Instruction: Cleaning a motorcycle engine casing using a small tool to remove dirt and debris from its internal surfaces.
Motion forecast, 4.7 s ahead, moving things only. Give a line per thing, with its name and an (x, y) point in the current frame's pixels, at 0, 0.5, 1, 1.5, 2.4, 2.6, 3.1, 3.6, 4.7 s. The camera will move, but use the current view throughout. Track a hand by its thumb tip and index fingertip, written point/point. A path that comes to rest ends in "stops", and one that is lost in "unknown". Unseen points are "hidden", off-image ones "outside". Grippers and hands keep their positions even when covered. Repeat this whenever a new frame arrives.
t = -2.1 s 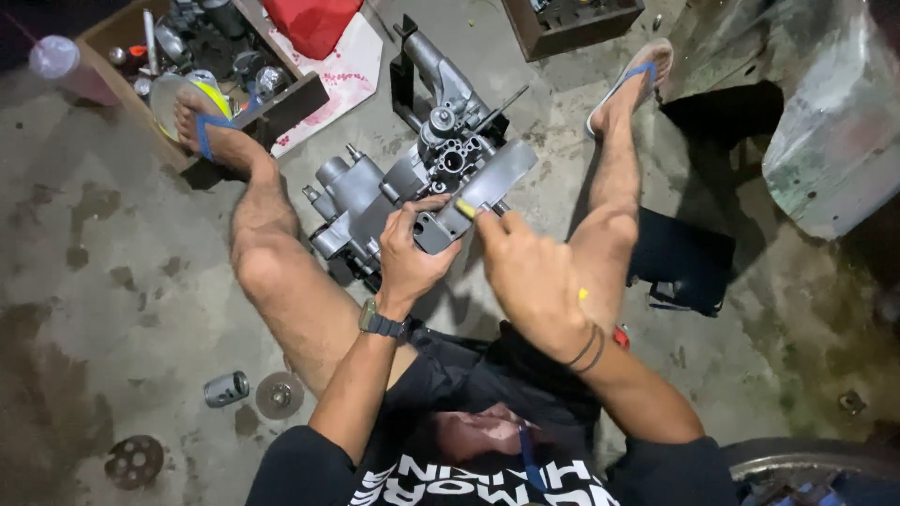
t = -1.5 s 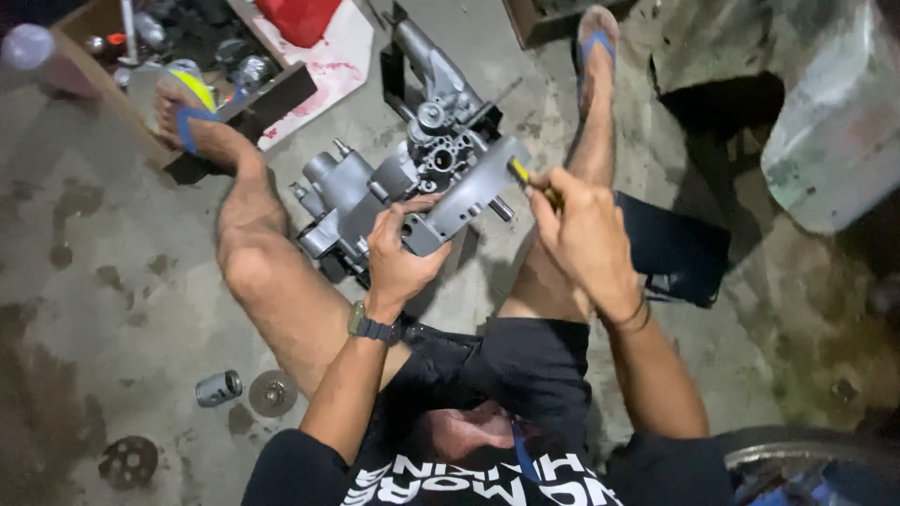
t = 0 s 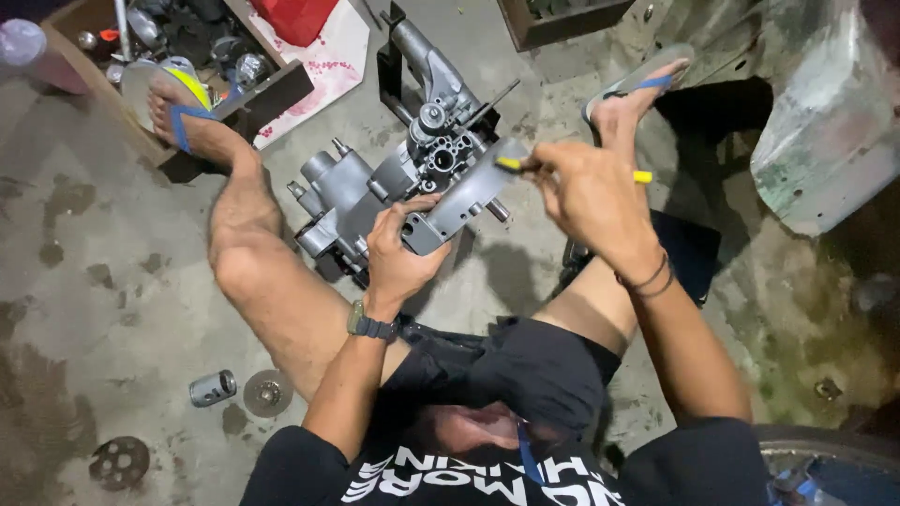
yellow toothbrush: (574, 170) (564, 143) (558, 132) (550, 152) (572, 136) (572, 127) (551, 148) (573, 128) (672, 255)
right hand: (538, 180)/(536, 177) (509, 138)/(537, 153) (511, 136)/(531, 145) (494, 163)/(515, 170) (523, 140)/(540, 153) (525, 128)/(547, 139) (495, 153)/(517, 159) (527, 122)/(546, 138) (657, 239)/(677, 201)

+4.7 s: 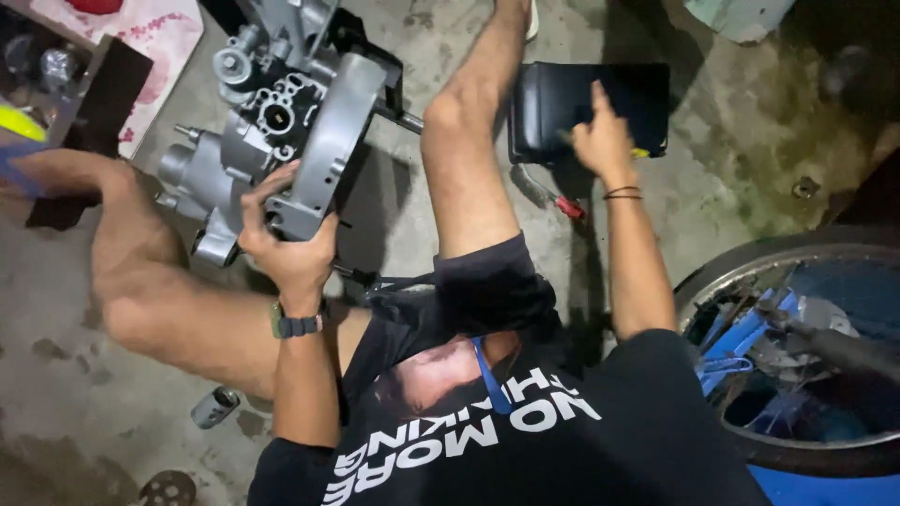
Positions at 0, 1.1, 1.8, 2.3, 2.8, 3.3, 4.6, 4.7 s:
yellow toothbrush: (605, 143) (447, 52) (429, 47) (404, 88) (441, 44) (415, 102) (403, 46) (409, 7)
left hand: (329, 209)/(288, 177) (334, 213)/(309, 182) (342, 206)/(312, 172) (334, 214)/(290, 165) (336, 215)/(298, 178) (341, 210)/(302, 182) stops
right hand: (586, 131)/(598, 81) (387, 47)/(417, 64) (374, 39)/(405, 60) (344, 96)/(369, 102) (392, 38)/(417, 52) (354, 105)/(387, 115) (352, 83)/(371, 69) (368, 35)/(379, 12)

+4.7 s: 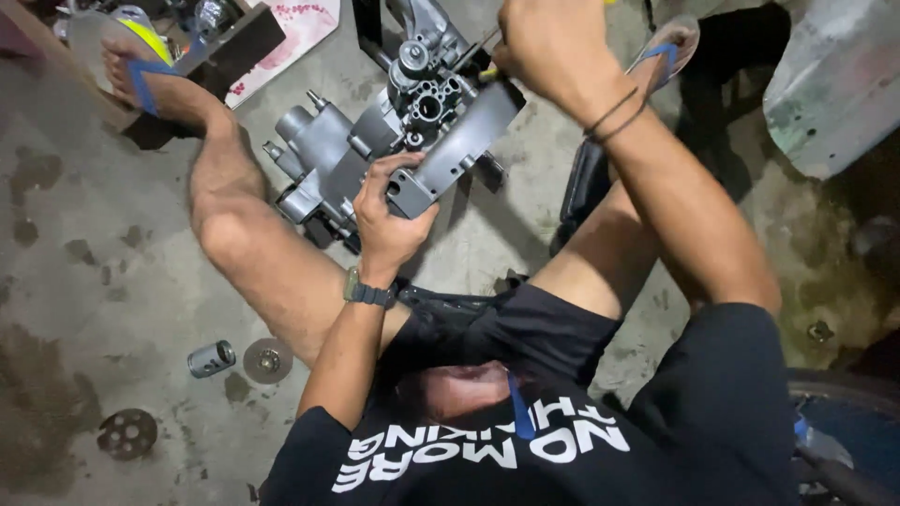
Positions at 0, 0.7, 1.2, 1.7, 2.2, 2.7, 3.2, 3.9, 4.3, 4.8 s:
yellow toothbrush: (548, 34) (528, 54) (493, 66) (490, 61) (503, 64) (492, 57) (478, 85) (489, 105) (488, 95) (462, 92)
left hand: (430, 201)/(414, 160) (436, 193)/(405, 161) (443, 189)/(410, 153) (448, 194)/(419, 136) (444, 194)/(424, 151) (441, 192)/(416, 139) (436, 194)/(412, 137) (414, 170)/(413, 145) (414, 159)/(423, 147) (412, 154)/(419, 140)
right hand: (502, 49)/(519, 31) (481, 62)/(498, 58) (445, 88)/(451, 106) (444, 82)/(451, 100) (453, 86)/(463, 101) (449, 82)/(453, 101) (434, 112)/(444, 124) (451, 122)/(447, 121) (499, 100)/(496, 83) (439, 105)/(441, 96)

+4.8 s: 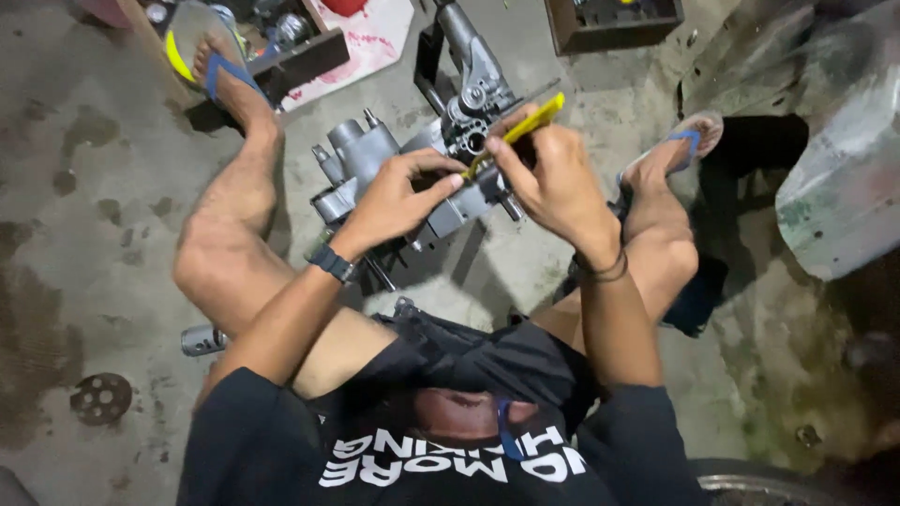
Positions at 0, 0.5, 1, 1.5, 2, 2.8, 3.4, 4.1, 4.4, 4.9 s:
yellow toothbrush: (512, 136) (581, 182) (527, 232) (565, 205) (571, 206) (556, 225) (577, 208) (535, 249) (535, 253) (520, 200)
left hand: (455, 181)/(462, 170) (459, 218)/(457, 177) (462, 228)/(445, 188) (465, 235)/(453, 189) (466, 236)/(455, 189) (465, 234)/(452, 191) (466, 232)/(453, 187) (466, 231)/(463, 159) (467, 225)/(467, 223) (469, 180)/(471, 154)
right hand: (491, 144)/(493, 137) (568, 177)/(581, 182) (516, 243)/(533, 240) (561, 208)/(565, 216) (558, 200)/(574, 202) (546, 219)/(558, 226) (566, 203)/(578, 209) (530, 247)/(540, 251) (531, 263)/(535, 250) (531, 208)/(507, 184)

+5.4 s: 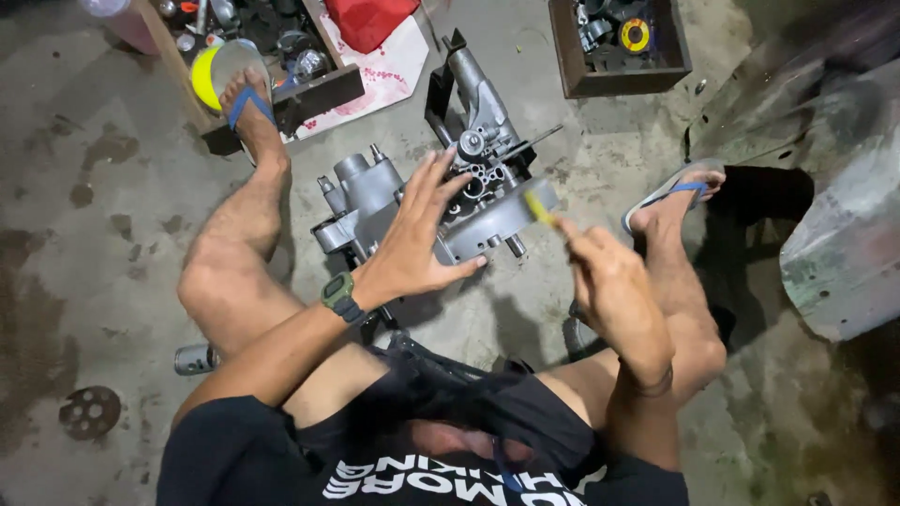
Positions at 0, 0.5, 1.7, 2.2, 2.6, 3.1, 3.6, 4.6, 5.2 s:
yellow toothbrush: (574, 240) (560, 261) (575, 248) (584, 240) (543, 274) (582, 235) (564, 250) (589, 235) (579, 250)
left hand: (484, 262)/(472, 174) (478, 262)/(469, 163) (473, 211)/(457, 147) (475, 205)/(456, 144) (472, 200)/(456, 144) (471, 194)/(456, 144) (468, 194)/(455, 146) (470, 194)/(458, 145) (466, 190)/(450, 139)
right hand: (574, 261)/(552, 232) (555, 281)/(535, 239) (555, 230)/(558, 229) (565, 221)/(572, 228) (520, 252)/(524, 258) (559, 215)/(565, 222) (536, 239)/(545, 242) (568, 222)/(574, 230) (558, 238)/(568, 240)

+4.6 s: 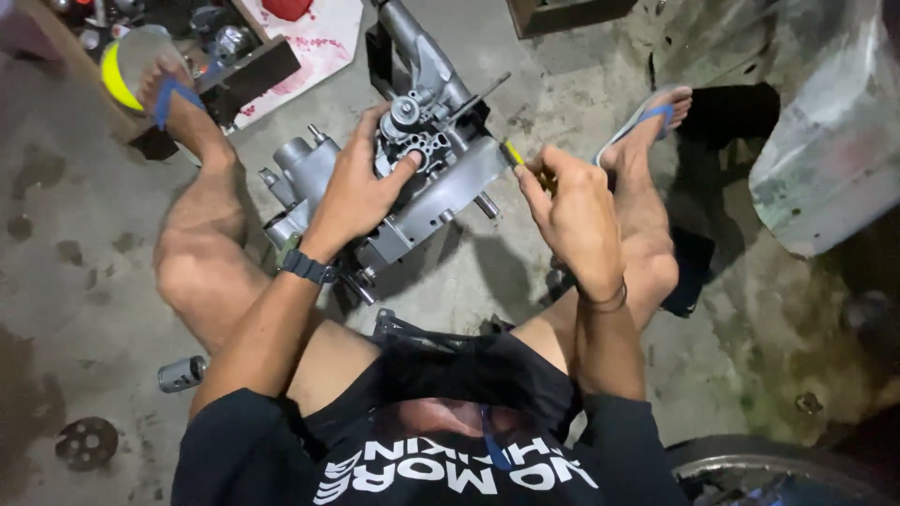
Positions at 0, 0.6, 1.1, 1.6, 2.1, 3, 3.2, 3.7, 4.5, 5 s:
yellow toothbrush: (546, 184) (536, 202) (524, 221) (535, 179) (518, 221) (524, 202) (554, 174) (525, 217) (549, 200) (532, 216)
right hand: (522, 174)/(530, 182) (513, 193)/(524, 193) (483, 213)/(493, 212) (506, 169)/(515, 172) (472, 213)/(478, 218) (486, 206)/(482, 194) (516, 158)/(523, 160) (479, 213)/(486, 206) (503, 189)/(515, 185) (482, 212)/(495, 216)

